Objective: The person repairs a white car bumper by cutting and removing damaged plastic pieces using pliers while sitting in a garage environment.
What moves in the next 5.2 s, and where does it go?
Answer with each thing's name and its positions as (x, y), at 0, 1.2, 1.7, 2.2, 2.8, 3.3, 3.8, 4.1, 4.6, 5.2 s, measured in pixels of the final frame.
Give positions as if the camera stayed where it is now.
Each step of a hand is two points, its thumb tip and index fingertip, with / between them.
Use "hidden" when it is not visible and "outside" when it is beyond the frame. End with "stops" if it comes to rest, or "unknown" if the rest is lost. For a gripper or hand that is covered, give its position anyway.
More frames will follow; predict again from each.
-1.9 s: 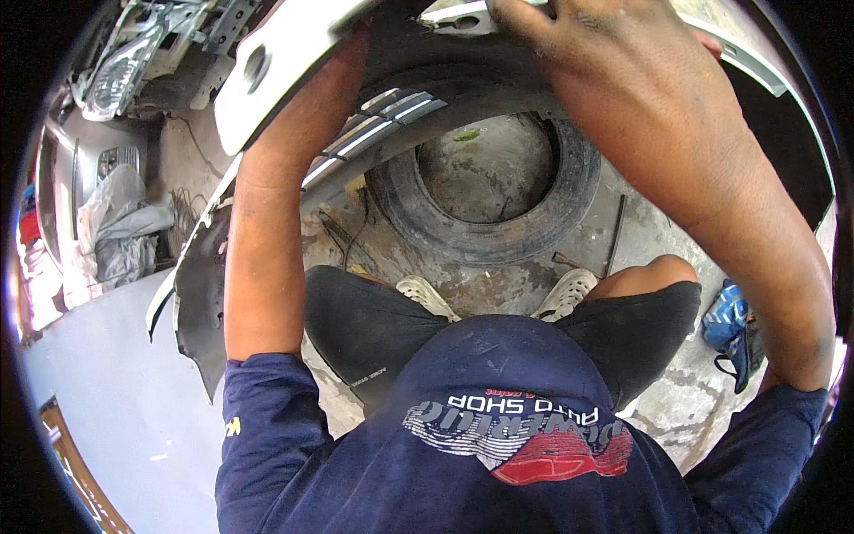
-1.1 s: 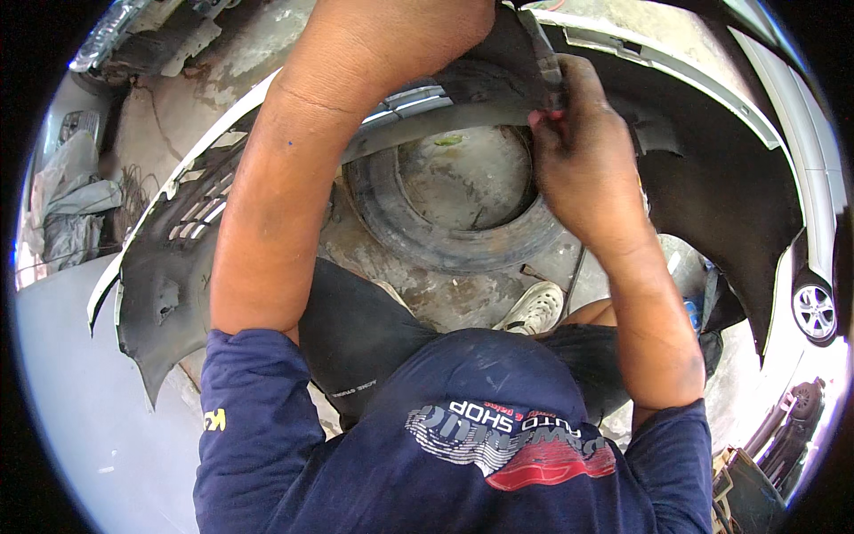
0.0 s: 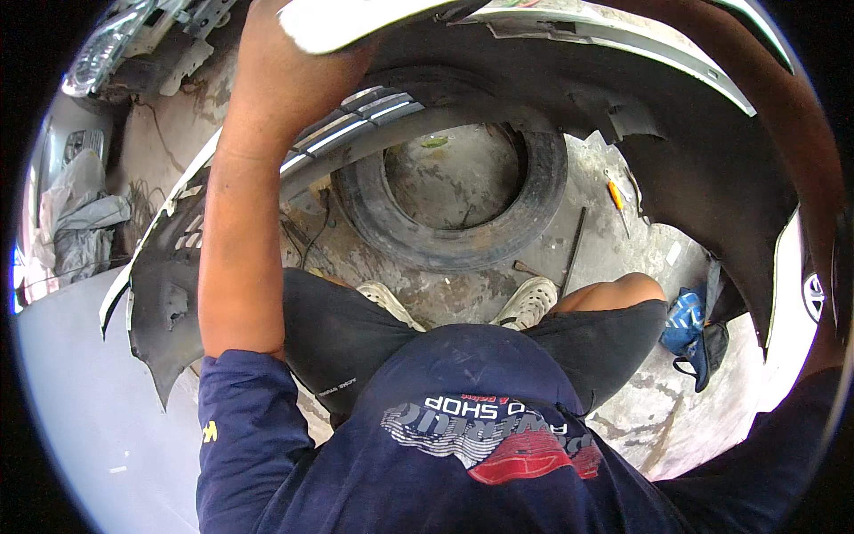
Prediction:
white car bumper: (467, 73) (486, 62) (486, 48) (517, 43) (474, 84) (464, 96) (465, 97) (433, 115) (444, 100) (448, 87)
red-handled pliers: hidden hidden hidden (764, 97) (489, 228) (509, 196) (495, 176) (496, 167) (458, 157) (476, 193)
left hand: (376, 20)/outside (342, 40)/outside (275, 76)/(328, 34) (387, 64)/(376, 20) (366, 136)/(352, 97) (348, 147)/(331, 114) (333, 142)/(323, 108) (268, 137)/(276, 135) (314, 113)/(315, 103) (307, 110)/(304, 91)
right hand: (532, 274)/(522, 245) (545, 72)/(549, 44) outside (730, 146)/(730, 89) (487, 253)/(443, 213) (514, 244)/(487, 202) (507, 198)/(468, 153) (516, 191)/(472, 155) (480, 195)/(462, 148) (489, 225)/(464, 142)

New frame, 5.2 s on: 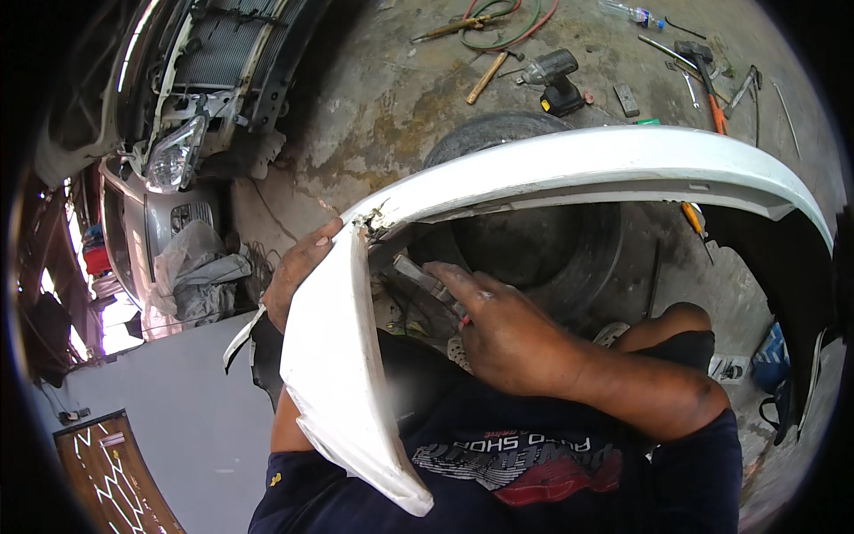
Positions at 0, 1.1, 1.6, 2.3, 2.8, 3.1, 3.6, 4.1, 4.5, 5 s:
white car bumper: (440, 190) (436, 185) (443, 185) (442, 177) (441, 167) (443, 173) (441, 182) (446, 175) (439, 175) (395, 191)
red-handled pliers: (451, 304) (471, 303) (436, 246) (427, 232) (416, 224) (418, 234) (431, 270) (434, 280) (439, 258) hidden
left hand: (323, 256)/(324, 233) (331, 251)/(316, 227) (320, 230)/(304, 207) (319, 226)/(302, 210) (317, 231)/(318, 216) (318, 225)/(311, 208) (325, 228)/(309, 209) (330, 233)/(312, 210) (323, 230)/(313, 215) (319, 207)/(306, 192)
right hand: (468, 329)/(435, 262) (469, 327)/(451, 261) (443, 277)/(437, 230) (455, 269)/(441, 224) (452, 246)/(435, 204) (445, 263)/(428, 230) (408, 303)/(383, 284) (410, 292)/(381, 292) (464, 286)/(437, 238) (472, 225)/(422, 158)

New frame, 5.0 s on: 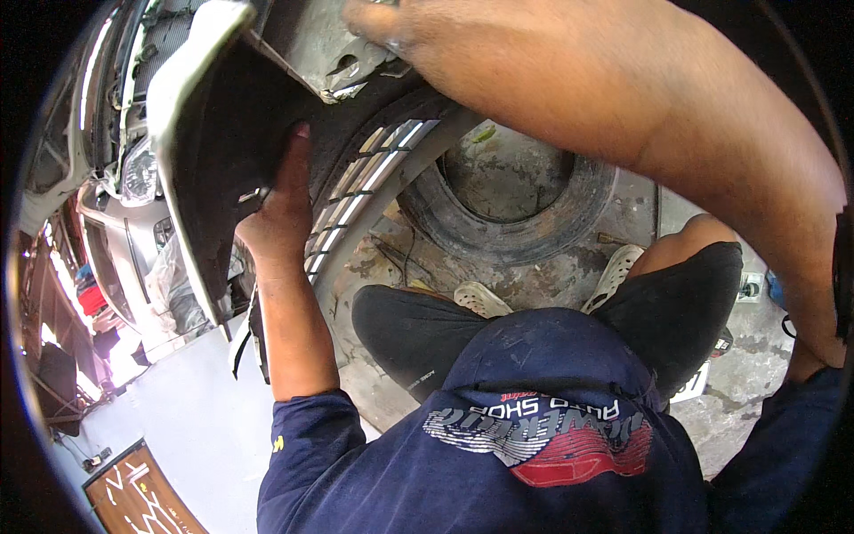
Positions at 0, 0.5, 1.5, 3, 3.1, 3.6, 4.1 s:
red-handled pliers: hidden hidden hidden hidden hidden (401, 52) (402, 70)
left hand: (298, 139)/(281, 122) (309, 134)/(282, 118) (302, 137)/(301, 112) (310, 123)/(283, 105) (313, 121)/(289, 102) (314, 191)/(299, 133) (312, 226)/(318, 125)
right hand: (483, 78)/(416, 16) (439, 65)/(398, 32) (418, 55)/(396, 20) (449, 37)/(454, 15) (465, 36)/(473, 16) (465, 57)/(481, 30) (460, 50)/(485, 33)

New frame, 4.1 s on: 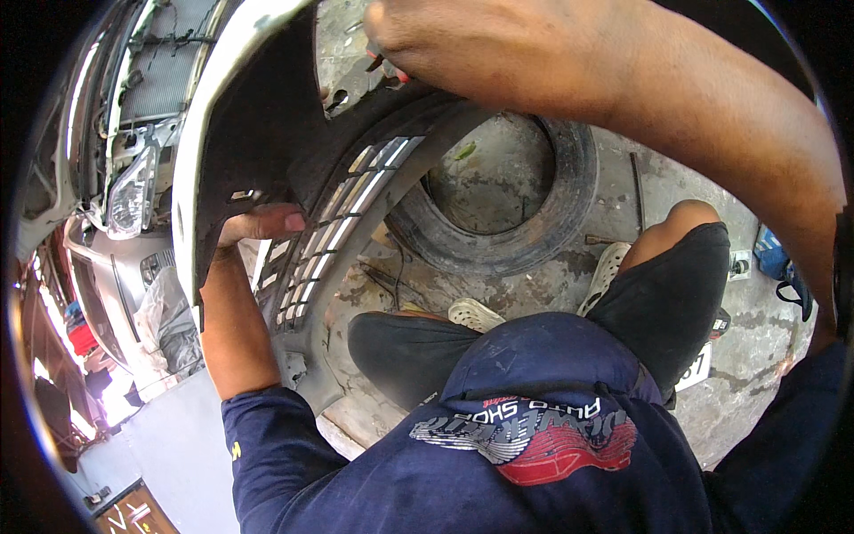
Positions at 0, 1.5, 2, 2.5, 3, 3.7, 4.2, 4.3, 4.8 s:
white car bumper: (380, 117) (410, 99) (409, 98) (408, 98) (411, 100) (418, 102) (434, 98) (437, 95) (435, 91)
red-handled pliers: (392, 72) (393, 196) (380, 198) (378, 203) (391, 179) (393, 189) (434, 201) (433, 205) (438, 193)
left hand: (305, 235)/(309, 134) (292, 241)/(309, 87) (294, 249)/(311, 99) (313, 227)/(337, 81) (309, 241)/(334, 97) (306, 254)/(327, 112) (312, 271)/(343, 127) (311, 270)/(341, 122) (312, 273)/(332, 132)
right hand: (447, 49)/(467, 36) (397, 230)/(393, 240) (380, 237)/(372, 233) (373, 238)/(382, 219) (386, 205)/(390, 184) (398, 216)/(394, 186) (469, 258)/(442, 241) (467, 260)/(443, 250) (463, 247)/(455, 252)

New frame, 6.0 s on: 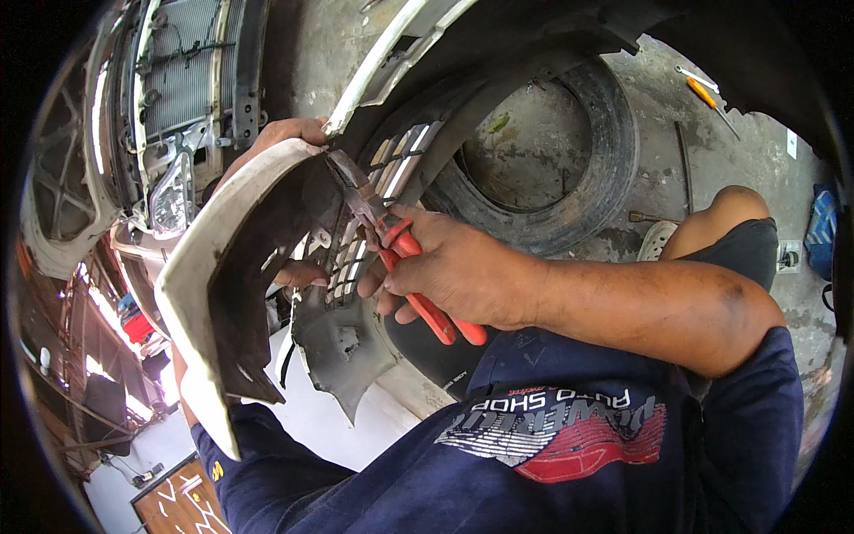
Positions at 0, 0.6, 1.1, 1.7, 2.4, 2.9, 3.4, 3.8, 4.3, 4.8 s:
white car bumper: (407, 104) (389, 113) (402, 92) (404, 97) (394, 108) (399, 94) (421, 62) (419, 23) (427, 29) (432, 21)
red-handled pliers: (395, 238) (371, 233) (339, 221) (414, 197) (405, 184) (411, 170) (421, 190) (444, 203) (432, 176) (419, 190)
left hand: (354, 269)/(326, 131) (332, 295)/(316, 155) (328, 226)/(337, 92) (318, 251)/(321, 118) (311, 261)/(312, 132) (324, 264)/(324, 140) (219, 278)/(228, 140) (436, 389)/(320, 65) (446, 438)/(296, 64) (411, 237)/(284, 58)
right hand: (389, 283)/(370, 251) (344, 262)/(352, 266) (290, 256)/(314, 271) (406, 236)/(413, 234) (411, 234)/(406, 234) (400, 203)/(417, 214) (418, 243)/(431, 241) (473, 219)/(453, 201) (476, 204)/(446, 179) (444, 211)/(425, 190)

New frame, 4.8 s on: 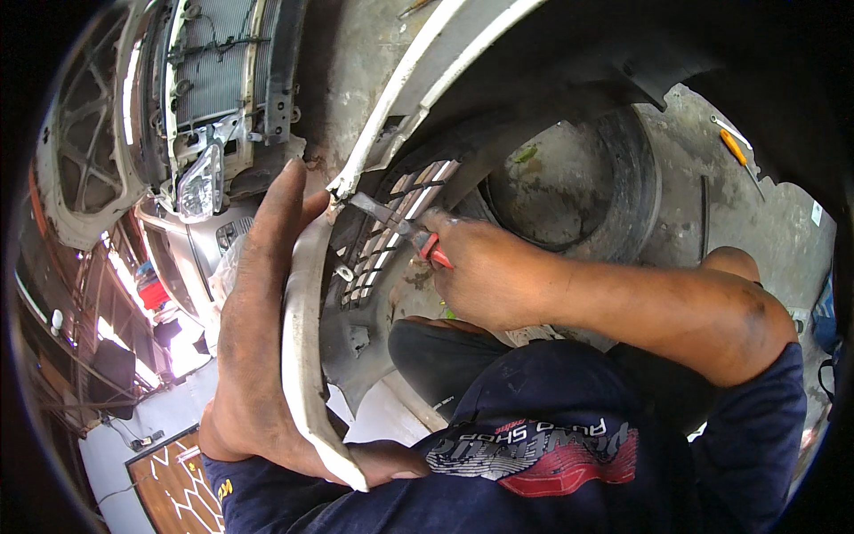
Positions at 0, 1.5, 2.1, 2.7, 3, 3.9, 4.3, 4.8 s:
white car bumper: (427, 142) (441, 139) (439, 146) (379, 130) (368, 132) (373, 107) (439, 133) (449, 152)
red-handled pliers: (428, 246) (413, 250) (430, 228) (486, 221) (468, 211) (486, 224) (395, 215) (406, 224)
left hand: (385, 378)/(287, 162) (433, 418)/(264, 156) (418, 437)/(270, 158) (414, 465)/(284, 160) (417, 464)/(288, 160) (423, 452)/(299, 154) (430, 445)/(293, 153) (433, 458)/(293, 166)
right hand: (448, 271)/(435, 243) (392, 273)/(384, 256) (505, 278)/(479, 263) (492, 180)/(485, 176) (489, 173)/(482, 169) (458, 213)/(458, 200) (436, 261)/(436, 245) (441, 267)/(441, 249)

